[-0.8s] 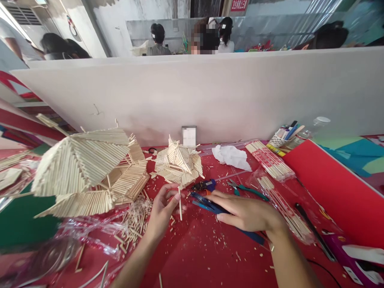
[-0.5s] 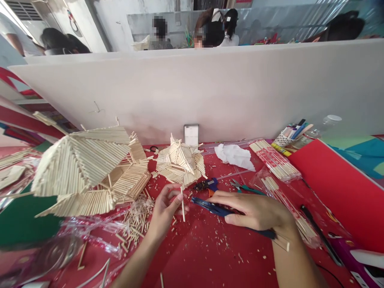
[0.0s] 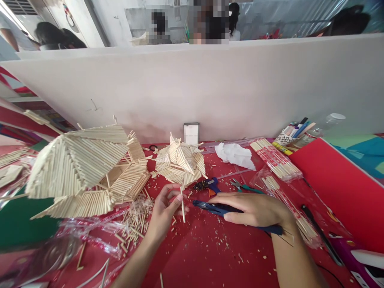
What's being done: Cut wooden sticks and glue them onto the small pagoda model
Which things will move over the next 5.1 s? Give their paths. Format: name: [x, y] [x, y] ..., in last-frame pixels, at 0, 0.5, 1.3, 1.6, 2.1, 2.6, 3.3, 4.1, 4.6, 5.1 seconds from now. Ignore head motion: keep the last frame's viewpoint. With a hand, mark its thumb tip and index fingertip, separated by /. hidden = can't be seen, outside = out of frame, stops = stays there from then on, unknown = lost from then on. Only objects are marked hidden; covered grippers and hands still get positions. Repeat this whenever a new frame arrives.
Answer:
dark blue long-handled cutters: [226, 212] [225, 211] [197, 236] stops
light blue marker pen: hidden hidden hidden hidden [199, 206] [218, 202] [207, 185] [202, 185] [202, 185] [211, 184]
right hand: [224, 218]/[208, 207] [222, 219]/[208, 208] [206, 205]/[202, 203] [203, 206]/[194, 201] [196, 211]/[199, 201] [222, 207]/[205, 195] [192, 190]/[190, 186] [188, 190]/[188, 190] [188, 190]/[188, 189] [198, 188]/[197, 187]

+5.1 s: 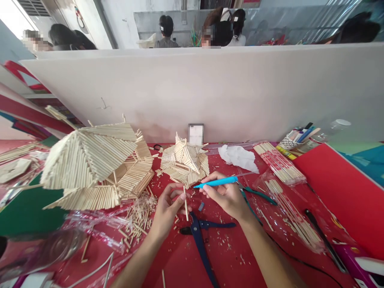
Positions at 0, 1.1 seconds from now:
light blue marker pen: [216, 182] [214, 209]
short wooden stick: [186, 204] [185, 219]
left hand: [186, 193]/[183, 188] [191, 214]/[187, 202]
right hand: [203, 186]/[202, 185] [203, 213]/[200, 210]

